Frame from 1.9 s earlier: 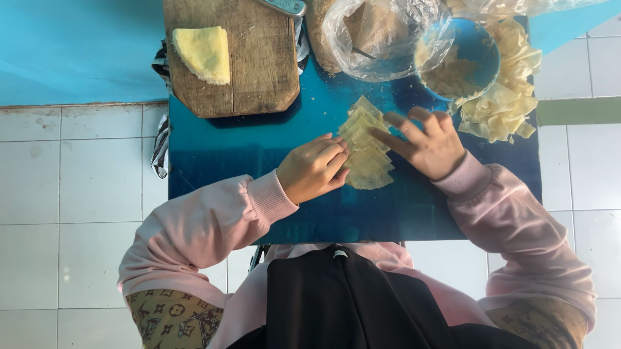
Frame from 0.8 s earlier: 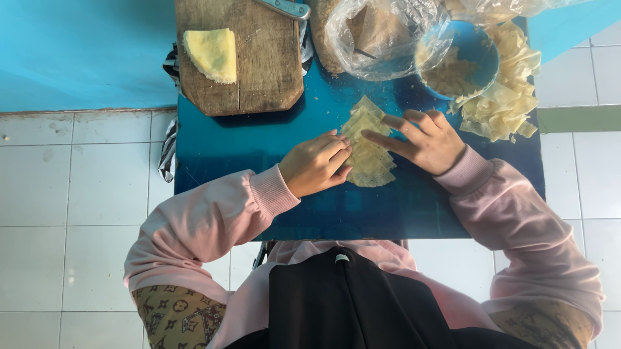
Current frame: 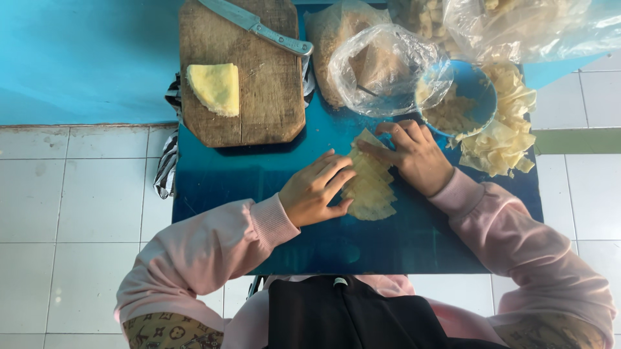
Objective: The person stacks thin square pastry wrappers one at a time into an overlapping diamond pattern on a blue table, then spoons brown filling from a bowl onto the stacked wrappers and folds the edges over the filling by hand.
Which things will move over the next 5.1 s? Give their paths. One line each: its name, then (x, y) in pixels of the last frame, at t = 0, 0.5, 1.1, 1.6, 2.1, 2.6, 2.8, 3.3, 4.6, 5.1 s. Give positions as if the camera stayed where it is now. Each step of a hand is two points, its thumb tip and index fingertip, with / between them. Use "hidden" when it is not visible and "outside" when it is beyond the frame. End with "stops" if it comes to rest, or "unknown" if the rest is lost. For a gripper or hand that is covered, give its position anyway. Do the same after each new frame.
right hand: (395, 152)/(357, 144) (395, 149)/(364, 136) (398, 147)/(373, 128) (390, 160)/(356, 149) (395, 141)/(361, 128) (410, 151)/(388, 136) (454, 131)/(433, 113) (462, 146)/(458, 130) (370, 203)/(354, 170) (378, 205)/(358, 174)

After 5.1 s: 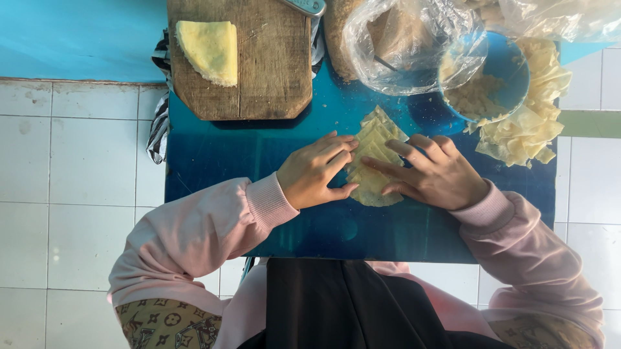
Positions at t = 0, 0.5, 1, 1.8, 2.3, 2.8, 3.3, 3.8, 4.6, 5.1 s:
small metal spoon: (382, 63) (382, 63) (382, 63) (382, 63) (382, 63) (382, 63) (382, 63) (382, 63) (382, 35) (384, 23)
left hand: (355, 186)/(347, 159) (355, 186)/(348, 160) (353, 185)/(346, 160) (354, 184)/(347, 158) (352, 183)/(346, 159) (349, 180)/(341, 161) (350, 180)/(340, 161) (349, 178)/(339, 159) (349, 175)/(349, 141) (346, 173)/(351, 144)
right hand: (384, 190)/(365, 157) (382, 179)/(368, 145) (383, 166)/(374, 133) (379, 141)/(371, 108) (385, 146)/(392, 110) (417, 137)/(471, 92) (416, 155)/(462, 114) (431, 152)/(442, 122) (396, 45)/(393, 38) (398, 34)/(393, 17)

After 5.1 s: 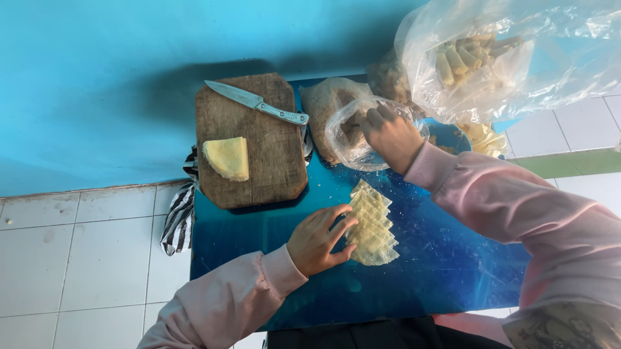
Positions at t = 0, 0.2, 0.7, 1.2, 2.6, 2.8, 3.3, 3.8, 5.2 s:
small metal spoon: (362, 124) (359, 129) (361, 131) (365, 136) (383, 255) (384, 252) (383, 254) (378, 253) (377, 253)
left hand: (353, 246)/(353, 220) (352, 246)/(352, 221) (349, 245)/(347, 239) (353, 257)/(352, 247) (352, 254)/(351, 253) (353, 256)/(353, 254) (355, 257)/(349, 254) (349, 256)/(352, 253) (346, 256)/(347, 257)
right hand: (375, 129)/(368, 119) (377, 135)/(371, 128) (388, 138)/(377, 128) (389, 145)/(381, 136) (408, 264)/(403, 255) (409, 262)/(405, 253) (410, 265)/(404, 255) (407, 263)/(401, 254) (402, 262)/(397, 251)

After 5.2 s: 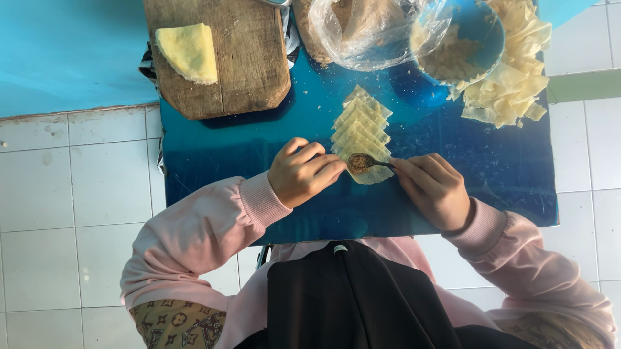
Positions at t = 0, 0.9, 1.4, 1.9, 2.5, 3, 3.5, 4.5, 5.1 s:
small metal spoon: (373, 162) (357, 30) stops
left hand: (338, 165)/(338, 165) (340, 165)/(343, 160) (341, 164)/(344, 159) (345, 170)/(352, 164) (350, 170)/(356, 162) (348, 172)/(353, 165) (348, 173)/(352, 165) (345, 176)/(351, 167) (354, 164)/(349, 162)
right hand: (399, 172)/(393, 159) (368, 48)/(359, 5) (400, 179)/(396, 163) (404, 176)/(391, 162) (376, 173)/(372, 159) (376, 176)/(366, 159) (381, 179)/(368, 164) (385, 193)/(366, 181) (373, 167)/(372, 158)

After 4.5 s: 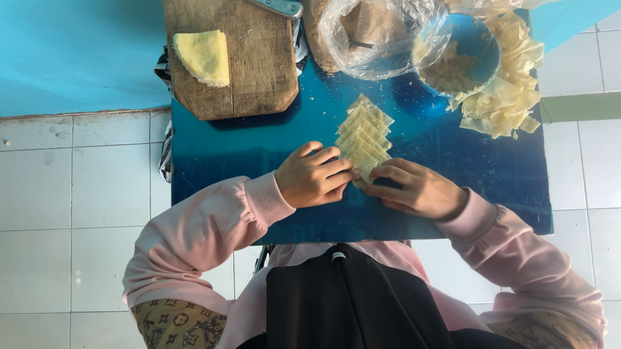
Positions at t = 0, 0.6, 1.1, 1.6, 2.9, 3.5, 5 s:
thin pastry wrapper: (362, 176) (362, 169) (363, 170) (362, 168) (360, 166) (359, 155) (361, 157)
left hand: (346, 183)/(352, 174) (354, 171)/(350, 169) (352, 172)/(352, 169) (352, 177)/(349, 169) (350, 164)/(346, 162) (349, 160)/(342, 155) (352, 163)/(347, 160)
right hand: (384, 201)/(366, 188) (373, 175)/(372, 166) (375, 175)/(373, 168) (378, 177)/(373, 168) (375, 169)/(371, 158) (372, 160)/(374, 155) (374, 164)/(377, 154)

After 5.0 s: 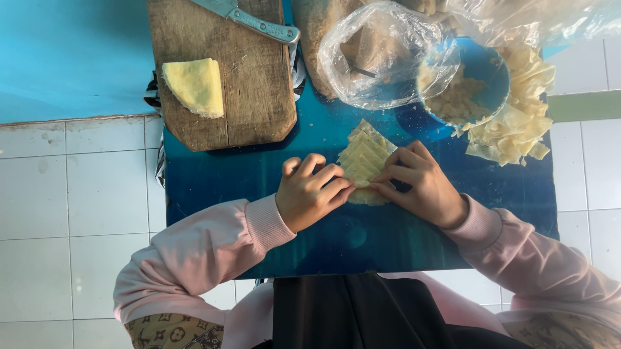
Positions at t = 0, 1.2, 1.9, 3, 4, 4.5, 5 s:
small metal spoon: (363, 72) (363, 72) (363, 72) (363, 72) (356, 56) (361, 55) (398, 97)
thin pastry wrapper: (361, 182) (358, 173) (372, 165) hidden hidden hidden hidden
left hand: (351, 188)/(346, 186) (352, 186)/(348, 171) (337, 190)/(345, 186) (345, 193)/(350, 187) (349, 191)/(351, 185) (344, 189)/(348, 182) (346, 190)/(342, 183)
right hand: (374, 189)/(377, 179) (378, 179)/(369, 166) (381, 172)/(380, 159) outside (382, 70)/(376, 56) (382, 65)/(371, 52) (429, 103)/(427, 98)

